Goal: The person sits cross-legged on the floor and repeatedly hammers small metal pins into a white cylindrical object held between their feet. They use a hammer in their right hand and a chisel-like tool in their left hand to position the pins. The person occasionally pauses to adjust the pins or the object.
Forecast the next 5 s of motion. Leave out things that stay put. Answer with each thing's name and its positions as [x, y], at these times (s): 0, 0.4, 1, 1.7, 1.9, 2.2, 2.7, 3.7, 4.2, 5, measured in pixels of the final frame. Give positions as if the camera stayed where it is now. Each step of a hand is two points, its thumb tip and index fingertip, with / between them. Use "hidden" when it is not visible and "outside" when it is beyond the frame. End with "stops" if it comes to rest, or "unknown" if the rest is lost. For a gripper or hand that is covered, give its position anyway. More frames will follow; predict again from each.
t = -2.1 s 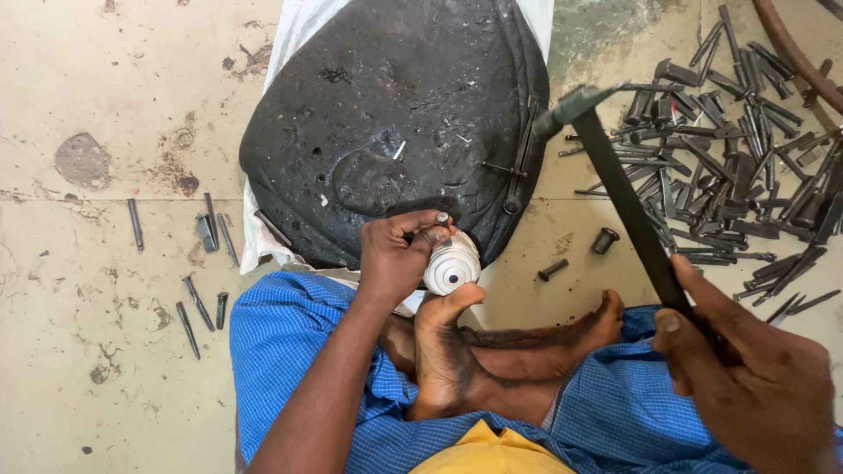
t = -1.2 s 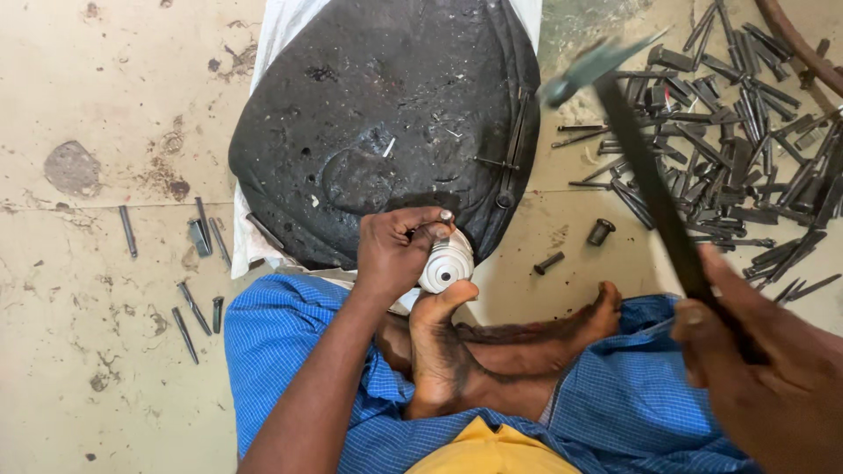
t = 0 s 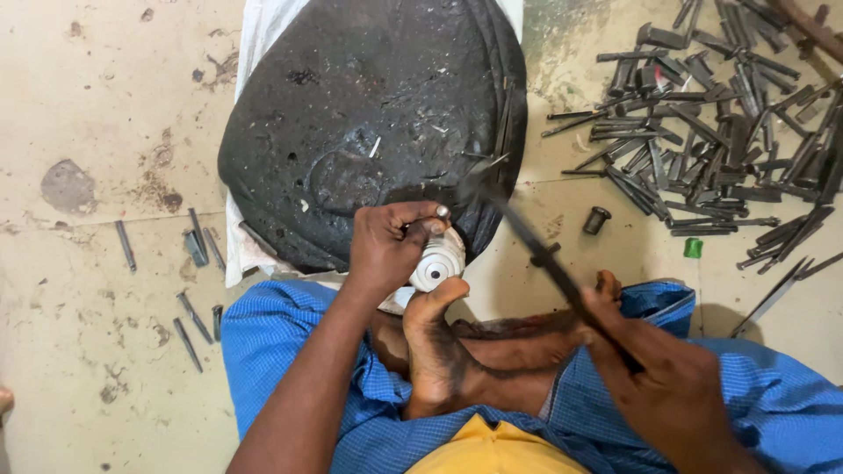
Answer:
metal hammer with dark handle: [537, 250] [659, 206] [663, 242] [663, 222] [576, 237] [614, 220] [534, 245] [511, 233] [535, 205] [464, 216]
small steel chisel punch: [440, 216] [447, 220] [454, 217] [459, 220] [449, 212] [448, 215] [448, 215] [428, 217] [416, 219] [400, 224]
left hand: [430, 223]/[438, 208] [439, 222]/[447, 210] [444, 220]/[453, 209] [450, 221]/[457, 212] [443, 217]/[446, 203] [446, 220]/[449, 208] [447, 221]/[449, 208] [426, 222]/[427, 208] [416, 225]/[411, 208] [400, 230]/[398, 215]
right hand: [586, 338]/[589, 293] [678, 337]/[702, 292] [640, 357]/[673, 302] [645, 325]/[669, 273] [607, 326]/[622, 276] [640, 322]/[649, 271] [590, 319]/[579, 271] [576, 316]/[565, 267] [586, 280]/[581, 230] [533, 294]/[517, 240]

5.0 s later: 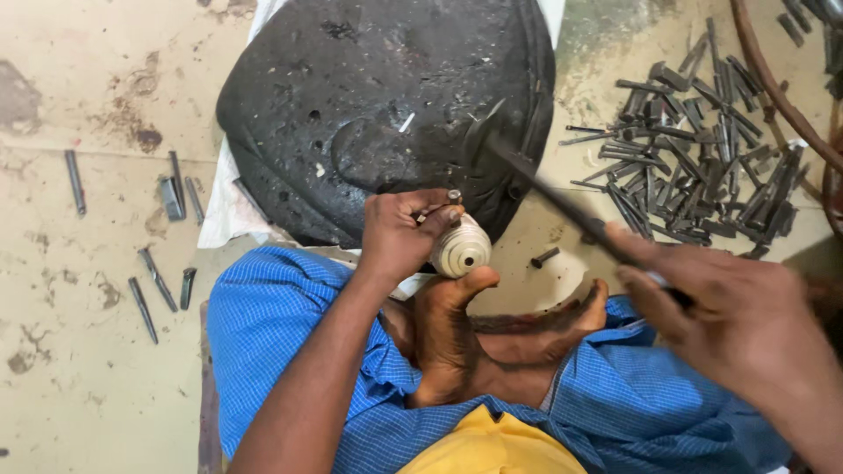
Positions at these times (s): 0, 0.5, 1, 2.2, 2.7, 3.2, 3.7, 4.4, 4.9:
metal hammer with dark handle: [558, 201] [631, 141] [559, 214] [608, 274] [747, 237] [629, 261] [777, 251] [638, 264] [792, 242]
small steel chisel punch: [453, 203] [449, 204] [433, 205] [509, 206] [509, 208] [515, 210] stops
left hand: [455, 210]/[450, 194] [449, 210]/[444, 197] [435, 213]/[434, 199] [507, 211]/[507, 199] [506, 215]/[507, 201] [504, 214]/[513, 203] [516, 219]/[521, 201] [514, 211]/[519, 206] [512, 217]/[516, 200]
right hand: [624, 285]/[617, 231] [673, 269]/[682, 216] [618, 301]/[621, 249] [623, 356]/[632, 311] [725, 339]/[749, 301] [644, 352]/[653, 312] [731, 358]/[763, 321] [644, 352]/[662, 311] [733, 349]/[765, 318]

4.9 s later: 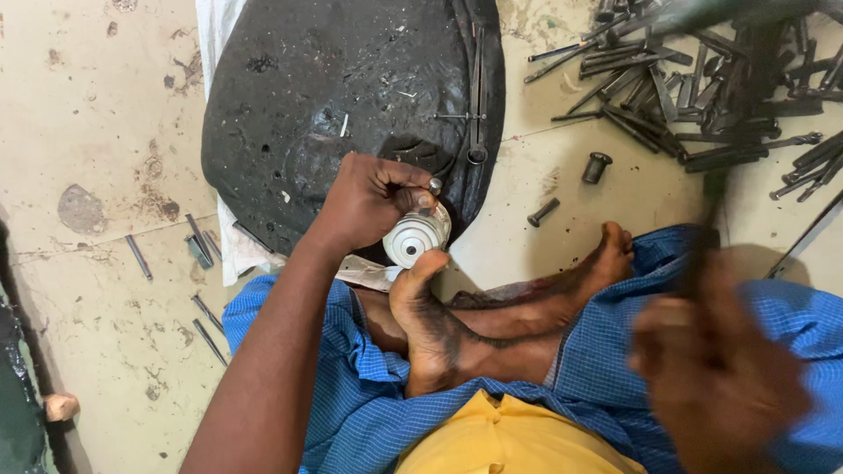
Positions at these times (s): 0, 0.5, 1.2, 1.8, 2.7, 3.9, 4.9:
metal hammer with dark handle: [724, 145] [717, 159] [608, 209] [598, 224] [578, 238] [628, 213] [580, 203]
small steel chisel punch: [433, 191] [441, 194] [447, 194] [450, 196] [454, 200] [454, 200] [441, 195]
left hand: [428, 198]/[429, 179] [434, 201]/[437, 178] [437, 204]/[443, 186] [443, 201]/[450, 185] [441, 205]/[450, 191] [442, 207]/[451, 192] [430, 203]/[437, 186]
right hand: [675, 303]/[699, 257] [688, 316]/[725, 260] [620, 317]/[639, 266] [599, 332]/[619, 283] [587, 348]/[607, 301] [626, 338]/[651, 287] [592, 315]/[606, 250]

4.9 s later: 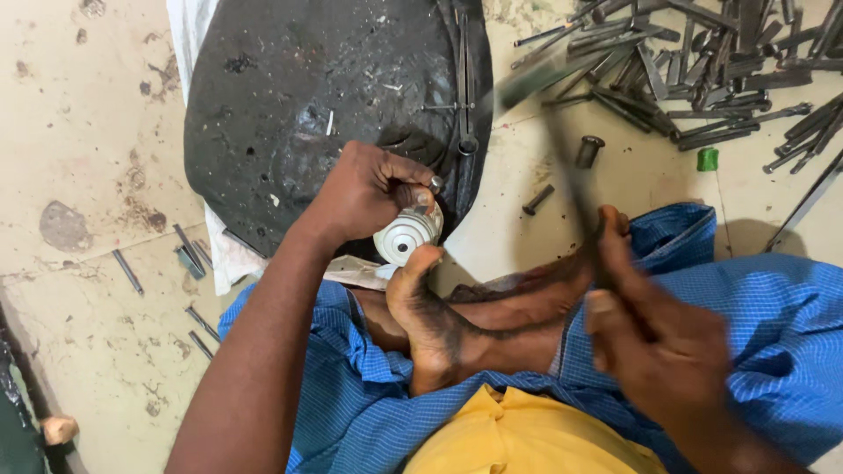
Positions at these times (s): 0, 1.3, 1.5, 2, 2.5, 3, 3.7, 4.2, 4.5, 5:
metal hammer with dark handle: [577, 187] [510, 207] [492, 208] [496, 157] [468, 147] [435, 183] [477, 105] [485, 174] [477, 165] [383, 165]
small steel chisel punch: [433, 188] [407, 184] [403, 185] [391, 183] [381, 184] [365, 189] [254, 254] [333, 206] [361, 193] [357, 197]
left hand: [423, 197]/[429, 179] [399, 195]/[402, 178] [397, 197]/[400, 182] [385, 193]/[387, 178] [378, 195]/[374, 176] [361, 197]/[361, 180] [259, 252]/[265, 237] [336, 211]/[339, 195] [361, 200]/[367, 191] [356, 201]/[362, 195]
right hand: [597, 300]/[607, 233] [563, 297]/[551, 242] [556, 302]/[542, 245] [564, 264]/[554, 205] [542, 259]/[526, 191] [511, 278]/[488, 219] [517, 265]/[530, 155] [541, 293]/[555, 221] [532, 293]/[547, 206] [435, 274]/[428, 196]

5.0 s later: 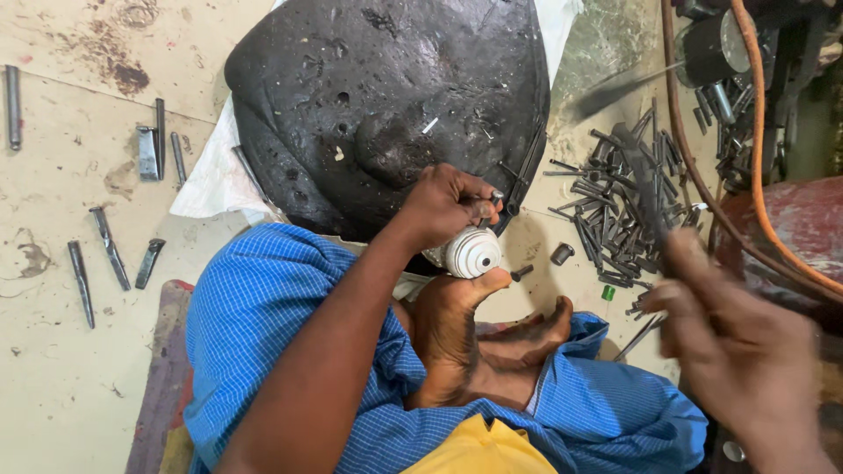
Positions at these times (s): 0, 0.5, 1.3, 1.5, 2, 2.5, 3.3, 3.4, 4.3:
metal hammer with dark handle: [651, 204] [599, 196] [558, 230] [621, 157] [549, 225] [600, 173] [537, 228] [561, 202] [545, 220]
small steel chisel punch: [493, 204] [486, 204] [474, 207] [470, 209] [464, 211] [451, 208] [457, 215] [453, 214] [464, 210]
left hand: [491, 206]/[496, 204] [484, 208]/[488, 205] [473, 211]/[477, 202] [473, 210]/[477, 203] [466, 212]/[470, 205] [454, 212]/[458, 205] [456, 219]/[461, 202] [456, 218]/[458, 206] [465, 209]/[470, 197]
right hand: [668, 291]/[681, 240] [647, 290]/[645, 242] [616, 310]/[605, 260] [674, 268]/[687, 211] [615, 304]/[601, 257] [665, 270]/[674, 218] [640, 308]/[636, 269] [629, 286]/[626, 234] [625, 289]/[620, 245]

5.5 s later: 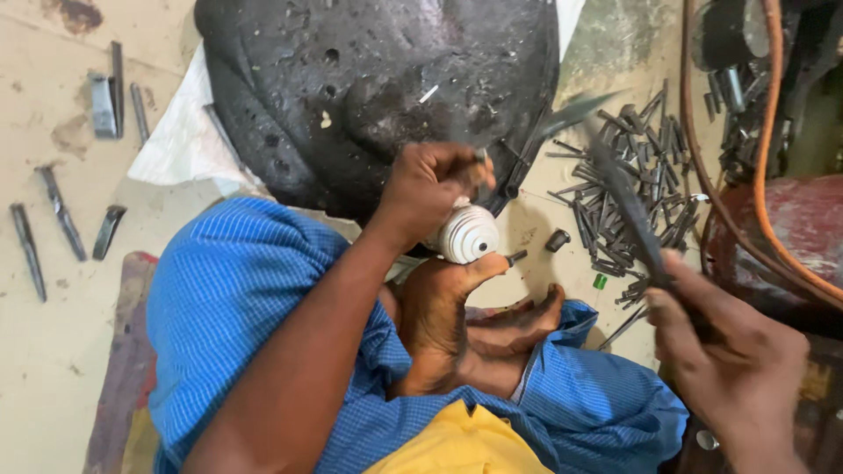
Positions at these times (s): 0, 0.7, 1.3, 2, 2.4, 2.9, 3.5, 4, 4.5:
metal hammer with dark handle: [630, 208] [614, 331] [588, 316] [583, 309] [580, 301] [620, 252] [619, 208] [809, 103] [744, 121]
small steel chisel punch: [479, 163] [460, 143] [442, 126] [452, 140] [474, 150] [481, 162] stops
white ridged cylindrical workpiece: [465, 234] [473, 237] [465, 217] stops
left hand: [482, 166]/[487, 170] [556, 208]/[548, 193] [449, 143]/[459, 130] [462, 151]/[465, 144] [477, 162]/[483, 153] [482, 171]/[488, 167] stops
right hand: [655, 299]/[673, 257] [600, 397]/[611, 379] [585, 370]/[597, 344] [572, 340]/[584, 315] [580, 344]/[593, 325] [636, 344]/[653, 303] [656, 306]/[672, 260] [697, 268]/[705, 213] [756, 258]/[762, 209]

